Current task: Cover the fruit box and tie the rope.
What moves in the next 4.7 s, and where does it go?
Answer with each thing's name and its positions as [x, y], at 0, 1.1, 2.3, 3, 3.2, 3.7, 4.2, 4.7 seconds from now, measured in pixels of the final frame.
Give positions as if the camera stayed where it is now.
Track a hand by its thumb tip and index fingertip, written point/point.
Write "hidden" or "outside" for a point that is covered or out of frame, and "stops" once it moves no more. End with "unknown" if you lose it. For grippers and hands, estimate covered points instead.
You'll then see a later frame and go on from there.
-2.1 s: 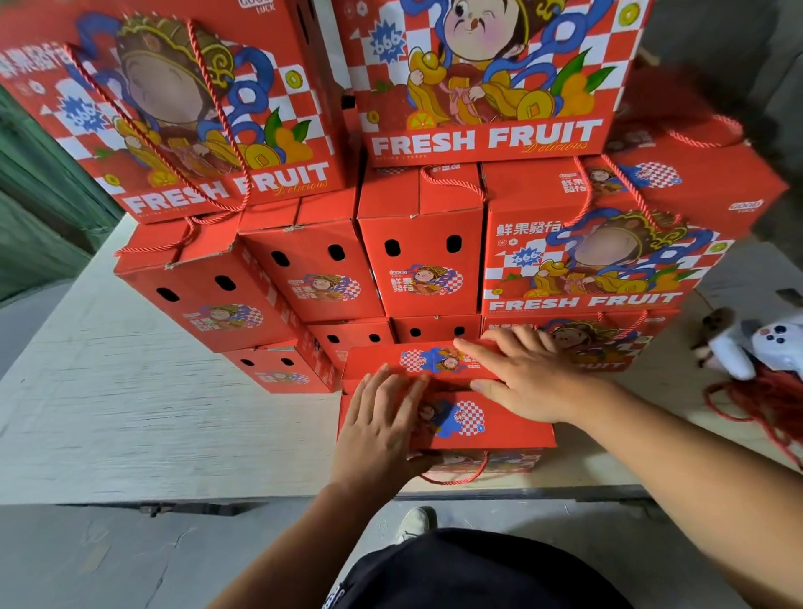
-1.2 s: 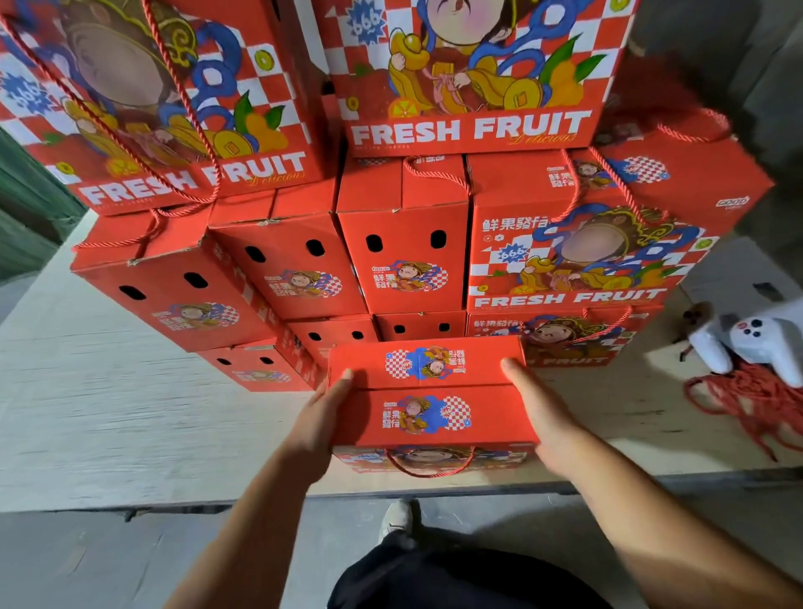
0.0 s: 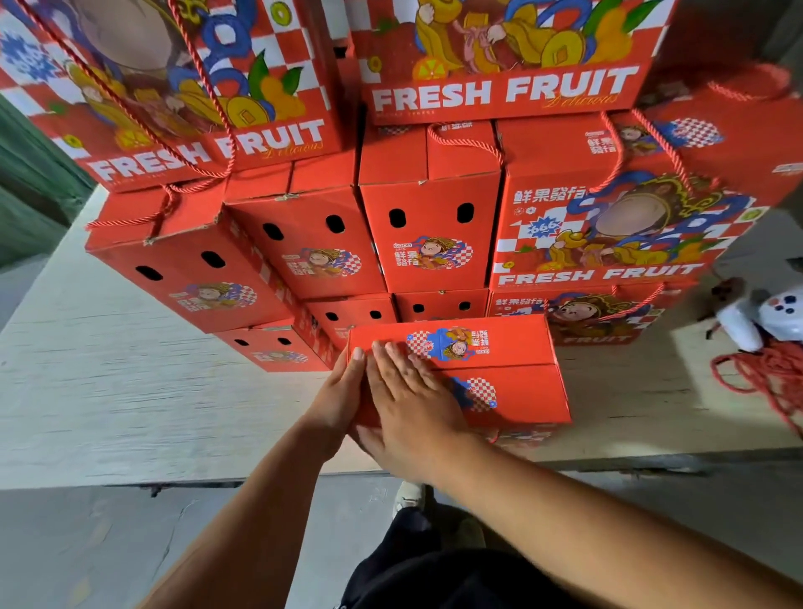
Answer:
red fruit gift box: [458, 377] [456, 383] [446, 395] [451, 400] [450, 388] [372, 403] [107, 460] [133, 309]
left hand: [363, 349]/[378, 344] [332, 338]/[366, 333] [452, 350]/[434, 322] [488, 312]/[466, 299] [346, 314]/[341, 297] [276, 423]/[270, 390] [36, 478]/[22, 441] [73, 368]/[64, 355]
right hand: [357, 424]/[374, 354] [560, 311]/[537, 319] [525, 320]/[485, 312] [501, 279]/[449, 291] [442, 282]/[432, 304] [282, 316]/[268, 336] outside outside

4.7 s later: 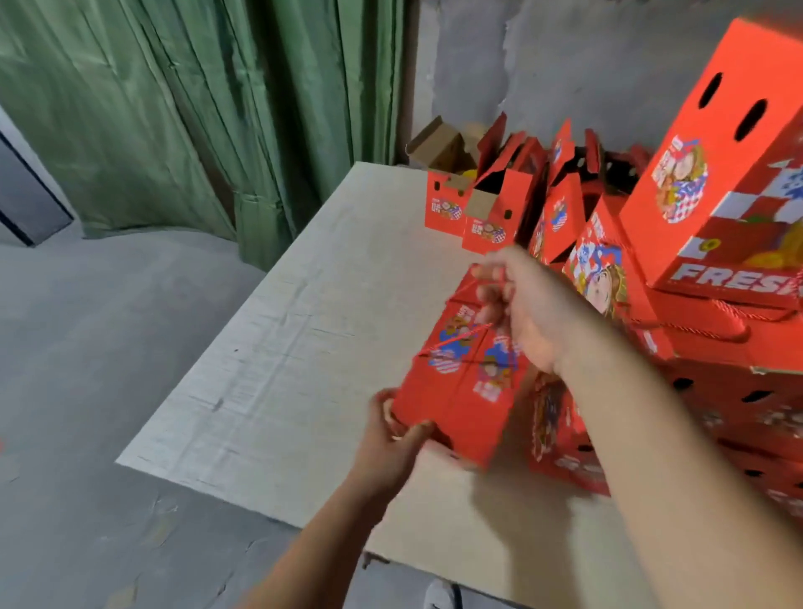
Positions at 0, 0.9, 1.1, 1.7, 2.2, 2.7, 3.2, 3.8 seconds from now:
red fruit gift box: [467, 370] [561, 403] stops
red fruit gift box: [454, 182] [454, 182] [454, 182] [457, 173] [359, 210] [320, 306] [360, 425] [594, 585]
red fruit gift box: [504, 198] [504, 198] [504, 198] [508, 186] [433, 215] [413, 294] [420, 310] [420, 310]
left hand: [432, 426]/[408, 401] [424, 221]/[433, 208] [442, 201]/[449, 190] [453, 189]/[441, 192] [368, 244]/[353, 249] [350, 372]/[328, 376] [442, 539]/[424, 521] outside
right hand: [479, 263]/[469, 282] [426, 267]/[433, 247] [477, 213]/[486, 192] [489, 204]/[492, 201] [404, 252]/[402, 244] [407, 371]/[417, 349] [429, 469]/[436, 464] [749, 586]/outside

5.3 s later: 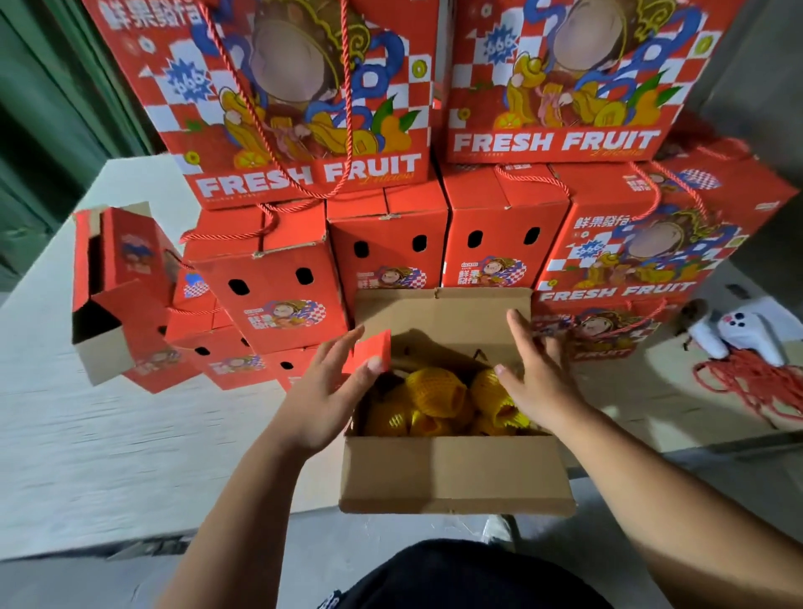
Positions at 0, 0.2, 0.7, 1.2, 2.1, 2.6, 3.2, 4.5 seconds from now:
left hand: [374, 360]/[368, 331] [357, 350]/[387, 346] [391, 376]/[388, 367] [392, 384]/[382, 341] [392, 382]/[379, 321] [381, 377]/[371, 328] [387, 378]/[358, 342] [412, 412]/[376, 399]
right hand: [495, 366]/[514, 310] [501, 362]/[515, 310] [542, 347]/[543, 337] [535, 365]/[539, 352] [502, 425]/[493, 385] [546, 464]/[514, 397] [510, 397]/[509, 359] [482, 375]/[487, 340]

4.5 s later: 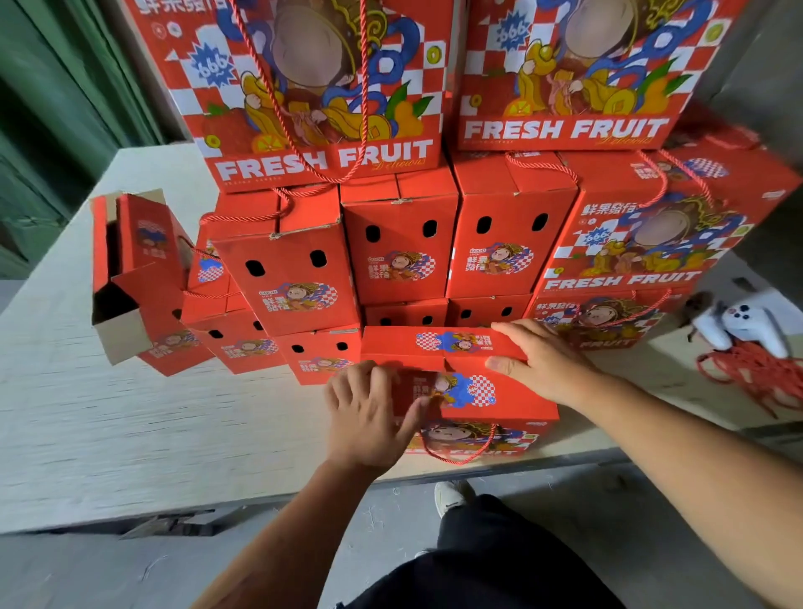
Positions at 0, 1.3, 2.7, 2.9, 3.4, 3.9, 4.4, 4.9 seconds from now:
left hand: [420, 393]/[385, 380] [441, 362]/[426, 315] [444, 356]/[416, 328] [448, 350]/[422, 327] [452, 367]/[427, 330] [433, 372]/[414, 370] [445, 392]/[427, 359] [464, 425]/[423, 381]
right hand: [488, 359]/[494, 327] [478, 365]/[487, 321] [465, 434]/[491, 365] [469, 440]/[490, 368] [472, 444]/[492, 373] [473, 452]/[493, 372] [459, 453]/[490, 356] [458, 451]/[481, 379]

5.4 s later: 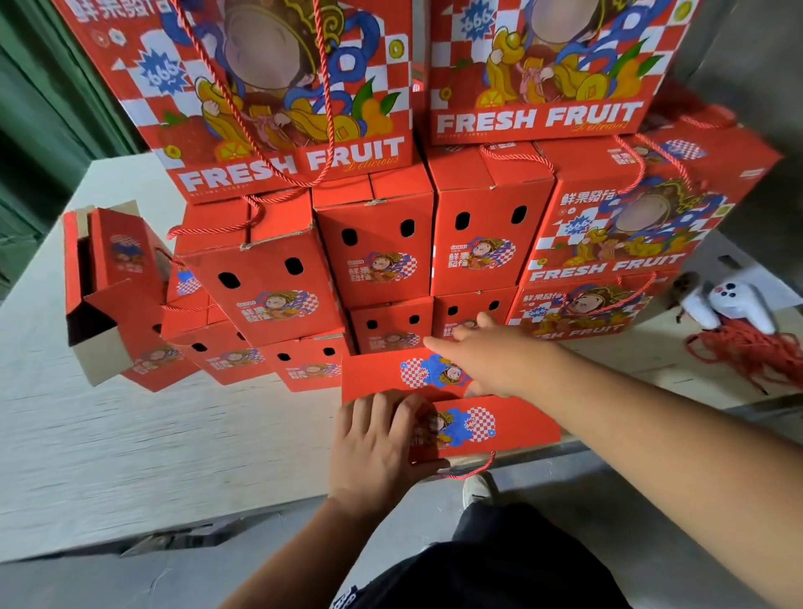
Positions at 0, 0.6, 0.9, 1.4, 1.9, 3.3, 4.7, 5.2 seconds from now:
red fruit gift box: [449, 402] [438, 395] [440, 386] [450, 389] [441, 392] [446, 382] [450, 412] [441, 406]
left hand: [451, 461]/[412, 402] [449, 432]/[407, 356] [450, 434]/[413, 353] [396, 363]/[381, 330] [272, 359]/[285, 347] [364, 359]/[379, 367] [436, 351]/[428, 359] [384, 290]/[387, 279]
right hand: [464, 387]/[425, 332] [458, 363]/[446, 333] [446, 387]/[453, 337] [400, 393]/[403, 334] [583, 314]/[584, 341] [390, 398]/[405, 338] [503, 394]/[497, 403] [498, 252]/[480, 267]

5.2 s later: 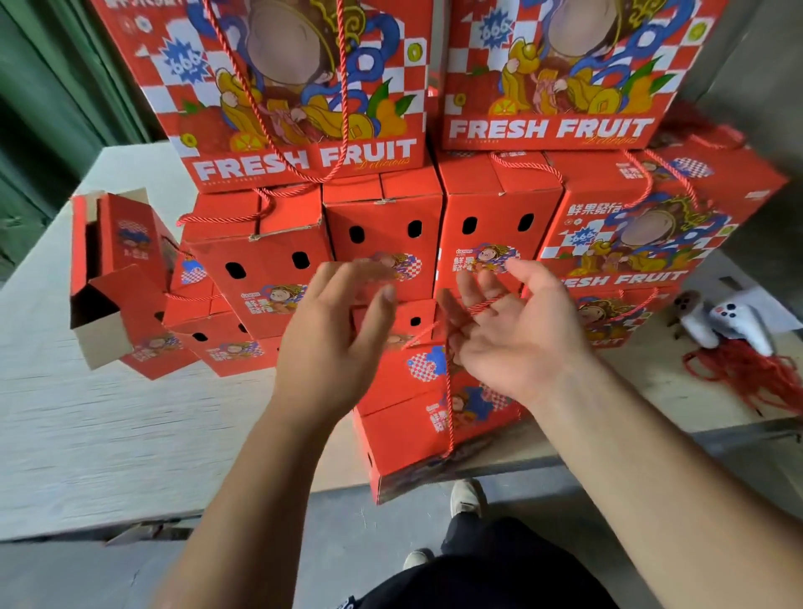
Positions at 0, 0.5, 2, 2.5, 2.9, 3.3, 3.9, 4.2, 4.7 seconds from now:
red fruit gift box: [439, 408] [432, 387] [282, 397] [170, 354] [193, 225] [154, 207] [174, 205] stops
red fruit gift box: [123, 279] [123, 279] [123, 279] [123, 279] [123, 279] [123, 279] [106, 274] [101, 272] [90, 312]
left hand: [390, 289]/[394, 279] [386, 384]/[380, 358] [153, 363]/[156, 350] [12, 240]/[41, 237] outside/[11, 75] [86, 172]/[111, 172] [74, 284]/[68, 277] [55, 297]/[92, 303] [16, 349]/[42, 352]
right hand: [504, 259]/[486, 272] [453, 250]/[421, 265] [336, 423]/[360, 357] unknown

